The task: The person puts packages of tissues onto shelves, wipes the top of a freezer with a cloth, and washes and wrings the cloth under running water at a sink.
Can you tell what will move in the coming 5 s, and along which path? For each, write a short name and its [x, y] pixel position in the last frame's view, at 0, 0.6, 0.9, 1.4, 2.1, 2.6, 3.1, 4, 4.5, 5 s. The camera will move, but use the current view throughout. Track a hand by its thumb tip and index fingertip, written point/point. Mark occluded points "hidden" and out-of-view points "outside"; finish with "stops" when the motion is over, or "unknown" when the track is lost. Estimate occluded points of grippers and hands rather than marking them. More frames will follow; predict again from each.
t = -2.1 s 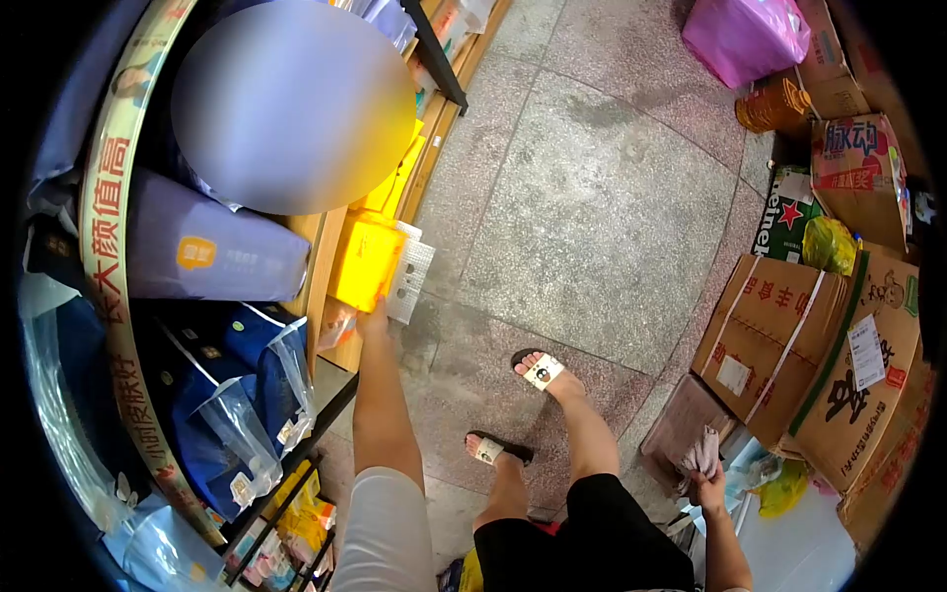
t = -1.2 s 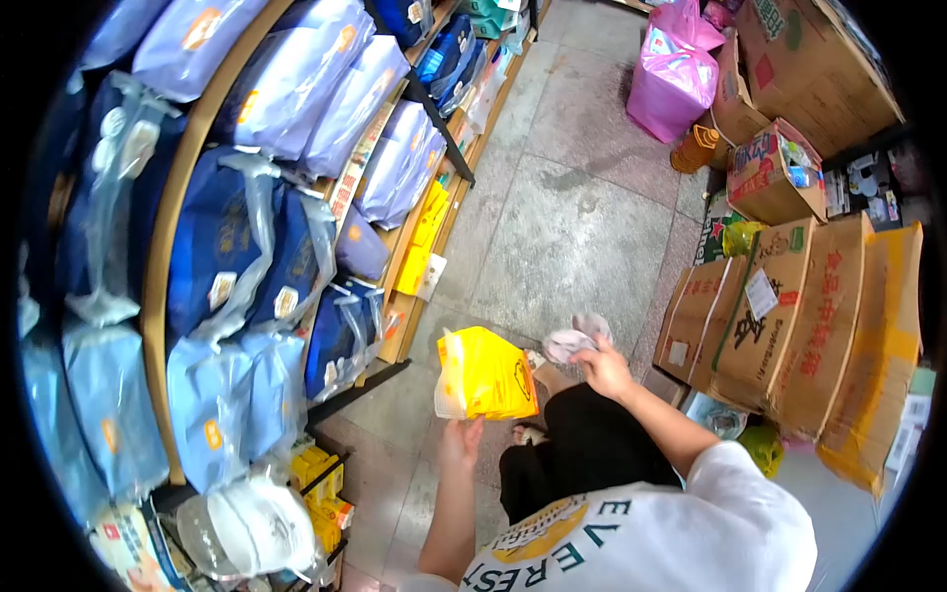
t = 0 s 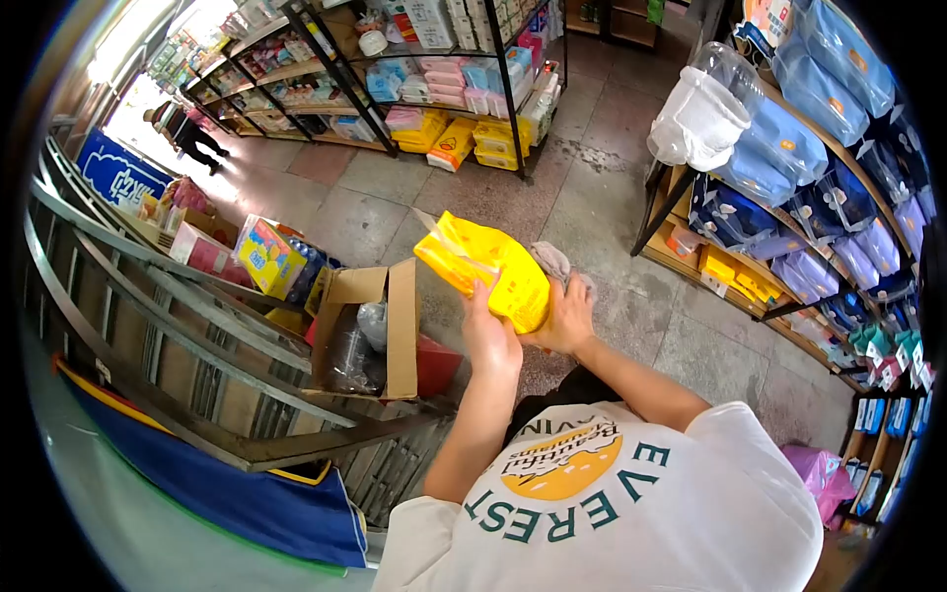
yellow G.Duck tissue pack: [485, 268] [567, 280] [608, 303] [686, 316] [763, 397] [781, 366] [759, 349] [712, 366] [746, 362] [757, 330]
grey-pink cloth: [559, 268] [625, 292] [659, 356] [691, 372] hidden hidden hidden [739, 409] [733, 478] [702, 497]
left hand: [479, 284]/[476, 269] [549, 285]/[551, 271] [605, 298]/[605, 285] [691, 326]/[686, 310] [749, 420]/[752, 417] [757, 391]/[747, 368] [722, 389]/[714, 362] [702, 371]/[696, 362] [748, 357]/[742, 354] [762, 314]/[756, 322]
right hand: [523, 338]/[554, 278] [595, 355]/[622, 304] [652, 358]/[672, 329] [702, 353]/[695, 352] [776, 410]/[763, 393] [797, 397]/[787, 372] [785, 366]/[769, 345] [749, 389]/[741, 390] [727, 476]/[726, 482] [702, 494]/[698, 492]

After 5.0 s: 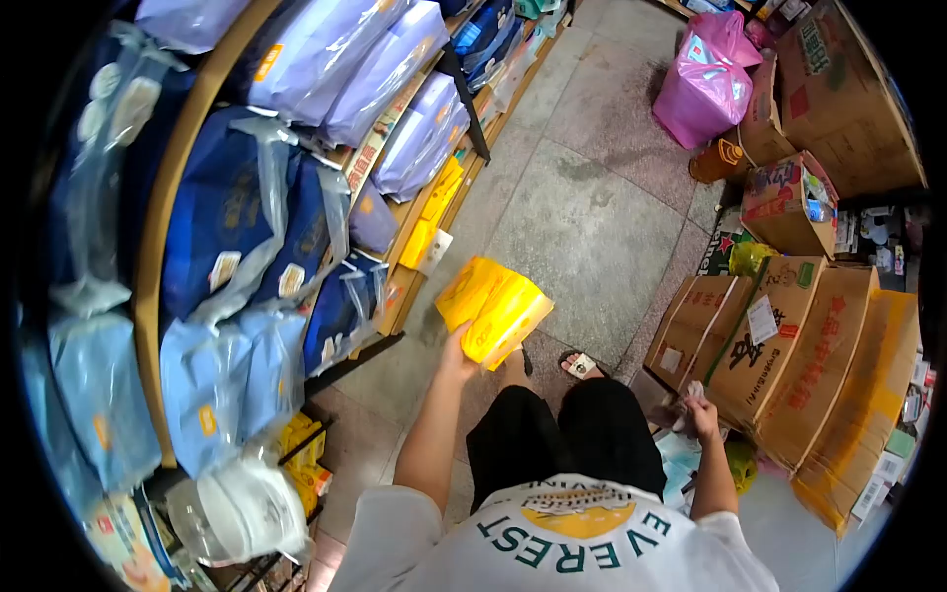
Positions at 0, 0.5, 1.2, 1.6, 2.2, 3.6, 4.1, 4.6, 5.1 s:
yellow G.Duck tissue pack: [493, 308] [455, 263] [415, 247] stops
grey-pink cloth: [691, 398] [651, 373] [624, 361] [618, 331] [604, 321] [499, 546] [500, 565] stops
left hand: [467, 318]/[480, 314] [460, 286]/[432, 280] [399, 257]/[397, 266] [504, 299]/[485, 295] [596, 316]/[595, 314] [491, 549]/[478, 541] [487, 570]/[478, 561] [503, 572]/[491, 564] [500, 568]/[487, 562]
right hand: [688, 400]/[683, 400] [650, 384]/[648, 378] [622, 372]/[623, 368] [623, 350]/[629, 320] [603, 354]/[612, 321] [622, 463]/[624, 441] [641, 470]/[646, 459] [629, 461]/[630, 455] [618, 460]/[620, 452]

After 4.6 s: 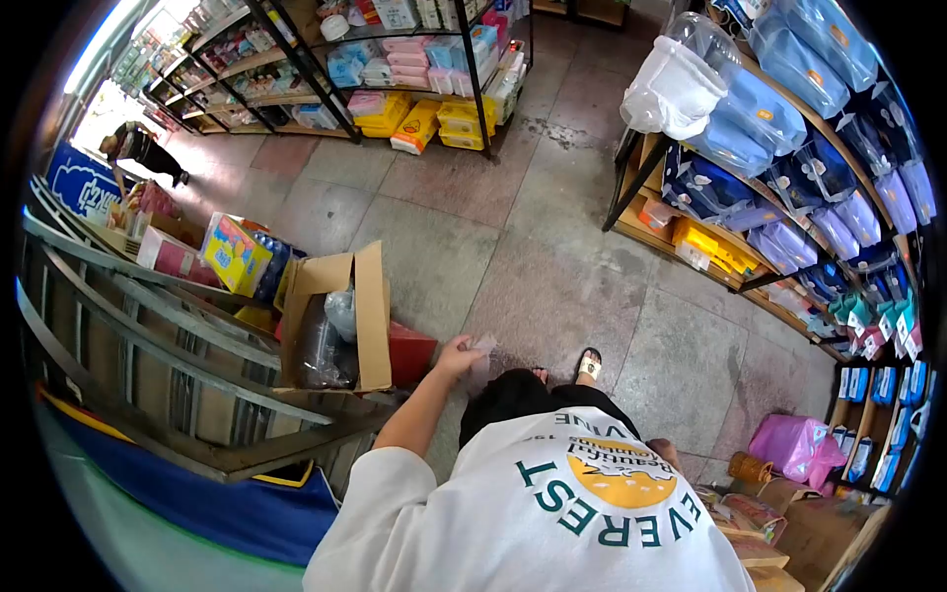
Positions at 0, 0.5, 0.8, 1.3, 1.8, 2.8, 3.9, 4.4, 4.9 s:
yellow G.Duck tissue pack: [694, 241] [694, 241] [694, 241] [694, 241] [694, 241] [694, 241] [699, 252] [632, 274] [456, 153]
grey-pink cloth: [476, 363] [485, 356] [489, 353] [508, 335] [527, 336] [564, 417] [543, 406] [530, 332] [464, 254]
left hand: [483, 354]/[472, 337] [492, 349]/[479, 331] [491, 346]/[482, 328] [509, 329]/[500, 313] [520, 327]/[529, 318] [554, 414]/[556, 426] [546, 406]/[549, 416] [534, 344]/[524, 343] [446, 231]/[455, 239]
right hand: [644, 443]/[645, 442] [649, 431]/[649, 432] [649, 443]/[648, 446] [653, 422]/[652, 427] [665, 401]/[669, 402] [679, 282]/[683, 283] [704, 281]/[698, 284] [645, 264]/[644, 271] [484, 147]/[485, 156]

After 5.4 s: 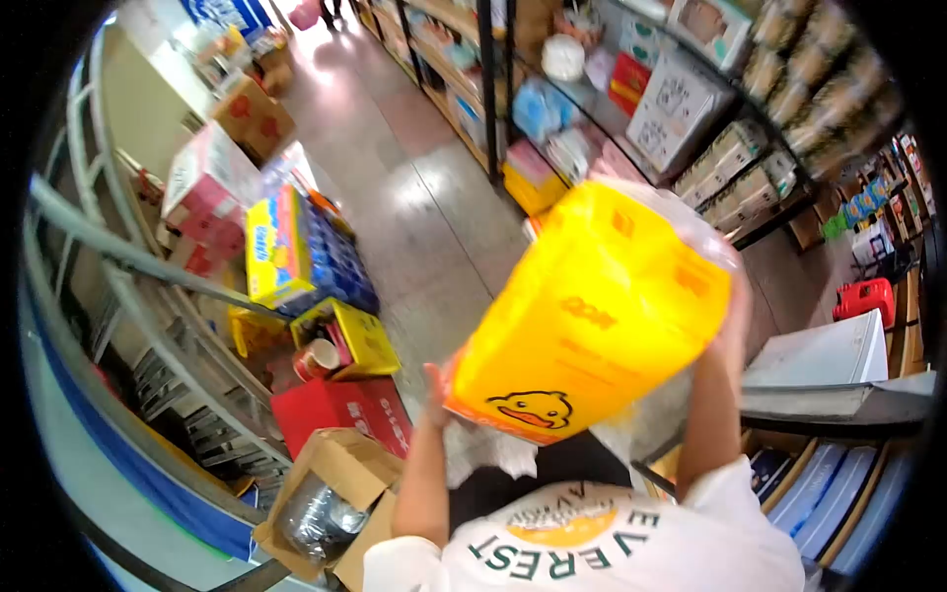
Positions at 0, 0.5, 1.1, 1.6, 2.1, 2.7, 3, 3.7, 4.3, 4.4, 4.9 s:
yellow G.Duck tissue pack: [592, 311] [501, 253] [553, 209] [557, 218] [562, 217] [567, 214] stops
grey-pink cloth: [481, 444] [472, 331] hidden hidden [535, 244] [531, 237] [532, 240] [486, 236] [476, 248] stops
left hand: [422, 364]/[470, 350] [469, 297]/[473, 304] [518, 208]/[512, 219] [535, 228]/[524, 236] [545, 222]/[547, 230] [541, 215]/[540, 221] [541, 216]/[539, 220] [494, 216]/[490, 221] [482, 227]/[478, 231] stops
right hand: [716, 245]/[694, 242] [527, 250]/[527, 256] [561, 225]/[576, 226] [551, 227]/[554, 233] [581, 212]/[576, 215] [573, 215]/[565, 213] [571, 217]/[568, 218] [544, 225]/[533, 210] [527, 164]/[547, 174] [526, 164]/[545, 173] [541, 156]/[539, 161]

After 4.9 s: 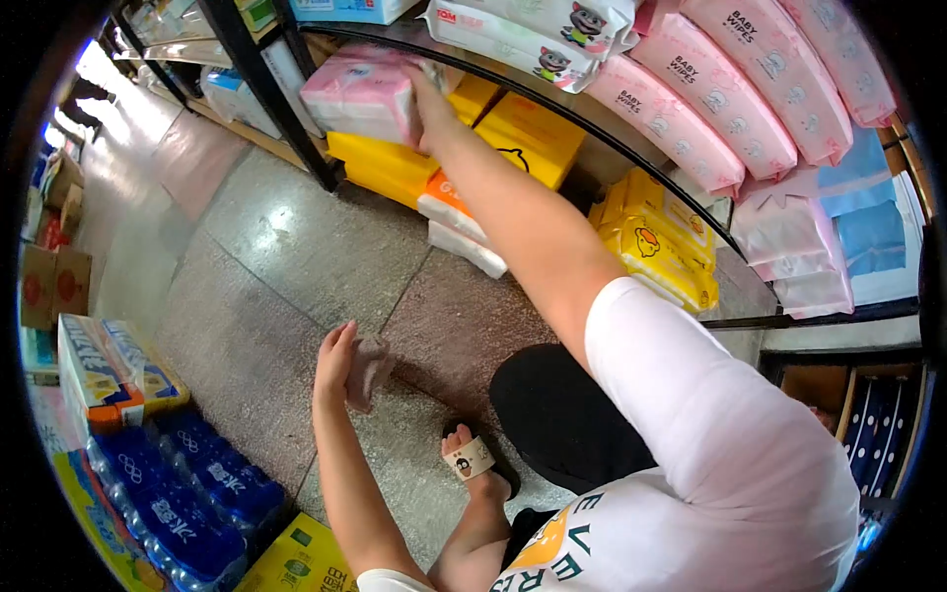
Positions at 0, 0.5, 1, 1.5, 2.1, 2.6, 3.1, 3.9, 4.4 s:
grey-pink cloth: [368, 371] [372, 343] [416, 377] [508, 339] [512, 289] [549, 302] [469, 328] [434, 326] [430, 335]
pink tissue multipack: [370, 98] [443, 155] [471, 244] [533, 203] [586, 202] [573, 204] stops
left hand: [351, 324]/[353, 327] [348, 283]/[367, 287] [459, 344]/[428, 277] [553, 285]/[492, 245] [599, 255]/[541, 232] [576, 278]/[530, 246] [486, 292]/[462, 296] [446, 292]/[423, 301] [442, 286]/[425, 292]
right hand: [403, 69]/[400, 90] [515, 172]/[490, 165] [568, 276]/[531, 197] [610, 213]/[588, 187] [638, 181]/[643, 155] [575, 187]/[583, 141] [497, 270]/[485, 226] [476, 310]/[475, 293] [467, 310]/[469, 308]

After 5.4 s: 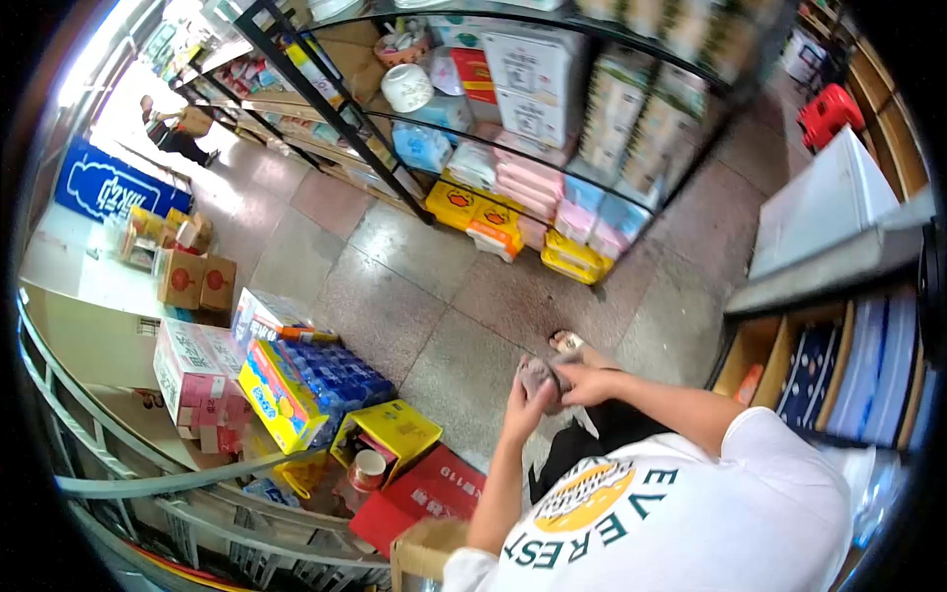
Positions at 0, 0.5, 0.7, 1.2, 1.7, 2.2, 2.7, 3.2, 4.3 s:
grey-pink cloth: [545, 385] [584, 475] [588, 512] [676, 546] [594, 589] [573, 582] [606, 535] [665, 442] [794, 221]
left hand: [549, 382]/[529, 361] [564, 470]/[562, 460] [590, 505]/[577, 492] [678, 544]/[673, 530] [596, 589]/[592, 573] [558, 584]/[556, 567] [602, 535]/[593, 518] [662, 437]/[652, 414] [758, 182]/[751, 184]
right hand: [563, 403]/[543, 377] [656, 489]/[663, 456] [697, 519]/[704, 497] outside outside [671, 582]/[675, 576] [642, 545]/[636, 515] [663, 439]/[651, 431] [799, 213]/[790, 220]

